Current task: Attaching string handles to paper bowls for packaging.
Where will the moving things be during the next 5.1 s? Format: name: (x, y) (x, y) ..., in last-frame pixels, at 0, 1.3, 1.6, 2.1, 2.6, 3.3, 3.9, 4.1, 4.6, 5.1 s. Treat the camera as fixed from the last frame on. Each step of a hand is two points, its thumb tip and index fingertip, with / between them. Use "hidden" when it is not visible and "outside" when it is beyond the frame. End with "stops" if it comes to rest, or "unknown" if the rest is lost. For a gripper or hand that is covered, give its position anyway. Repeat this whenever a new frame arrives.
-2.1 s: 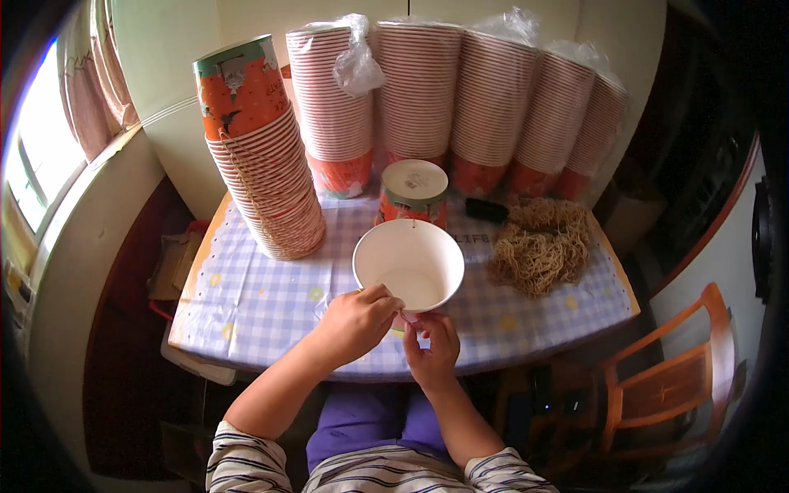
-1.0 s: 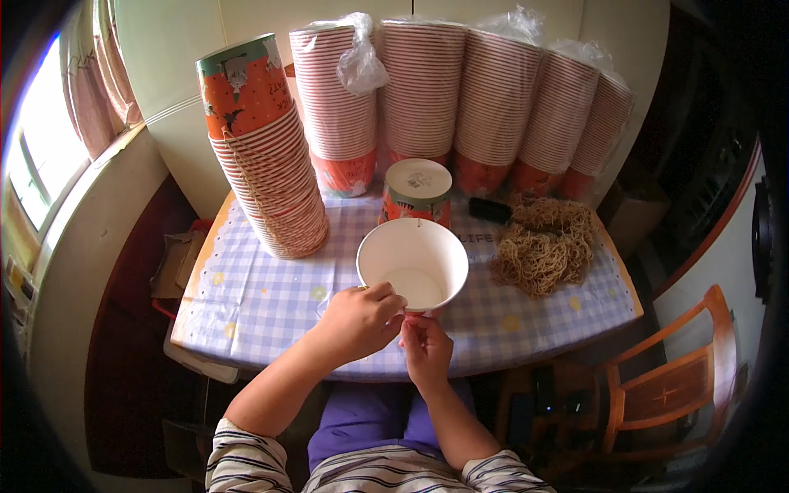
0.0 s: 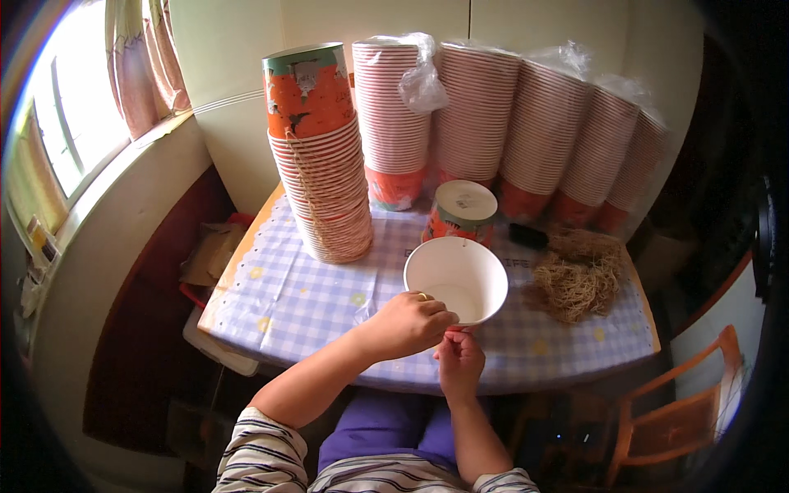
orange paper bowl with white interior: (455, 283) (455, 283) (454, 285) (463, 285) (464, 287) (462, 285) (436, 290) (436, 283) (426, 278) (419, 274)
thin twine string handle: (451, 330) (442, 330) (441, 331) hidden hidden hidden (498, 335) (489, 309) (471, 298) (460, 300)
left hand: (443, 333)/(453, 319) (433, 326)/(438, 319) (435, 327)/(436, 321) (438, 325)/(448, 314) (435, 336)/(449, 324) (436, 332)/(448, 322) (386, 293)/(399, 274) (452, 317)/(448, 292) (413, 323)/(425, 313) (453, 312)/(452, 298)
right hand: (442, 336)/(442, 336) (435, 339)/(436, 338) (436, 340)/(436, 339) (431, 344)/(433, 344) (429, 349)/(432, 346) (431, 348)/(434, 346) (508, 334)/(506, 337) (497, 315)/(494, 312) (468, 297)/(470, 292) (455, 307)/(457, 306)

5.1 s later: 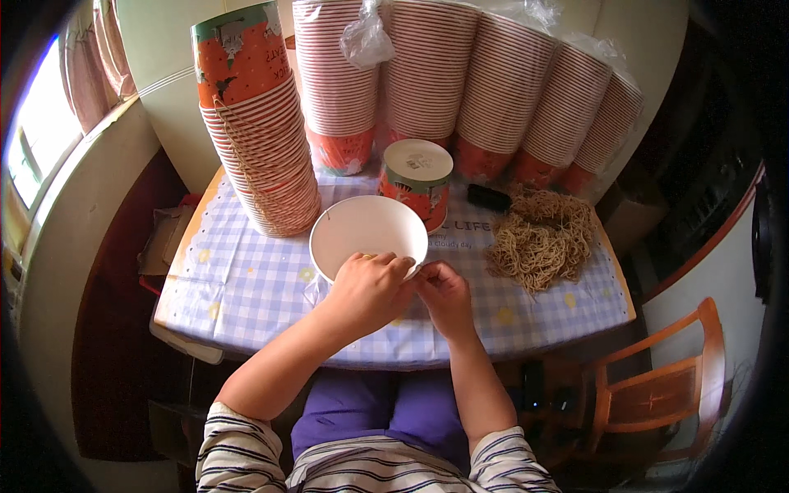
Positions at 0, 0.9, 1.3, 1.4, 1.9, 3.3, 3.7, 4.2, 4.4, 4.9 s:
right hand: (413, 278)/(415, 277) (423, 281)/(421, 280) (418, 279)/(417, 282) (419, 279)/(418, 281) (462, 371)/(460, 369) (518, 408)/(530, 409) (504, 419)/(531, 409) (505, 418)/(529, 413) (508, 417)/(530, 413) (479, 418)/(490, 415)

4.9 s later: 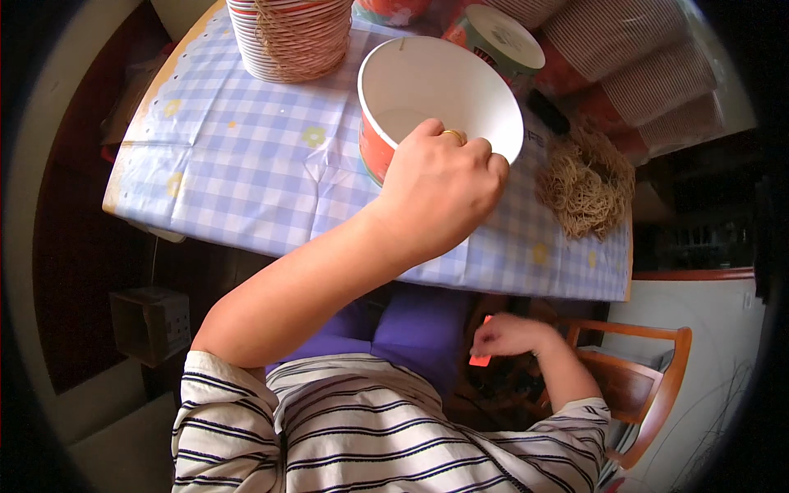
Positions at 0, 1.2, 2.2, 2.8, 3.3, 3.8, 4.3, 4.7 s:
orange paper bowl with white interior: (438, 107) (439, 110) (440, 107) (448, 117) (478, 145) (501, 143) (488, 135) (487, 132)
thin twine string handle: hidden (477, 177) hidden hidden hidden (437, 163) (440, 177) (442, 175)
left hand: (478, 183)/(473, 179) (465, 189)/(467, 178) (476, 180)/(461, 178) (333, 88)/(334, 80) (377, 134)/(375, 120) (436, 174)/(429, 166) (429, 177)/(428, 184) (435, 175)/(432, 182)
right hand: (474, 354)/(483, 351) (469, 189)/(470, 186) (457, 180)/(452, 178) (460, 199)/(507, 169) (530, 207)/(522, 200) (473, 197)/(483, 161) (476, 197)/(478, 188) (459, 190)/(470, 171)

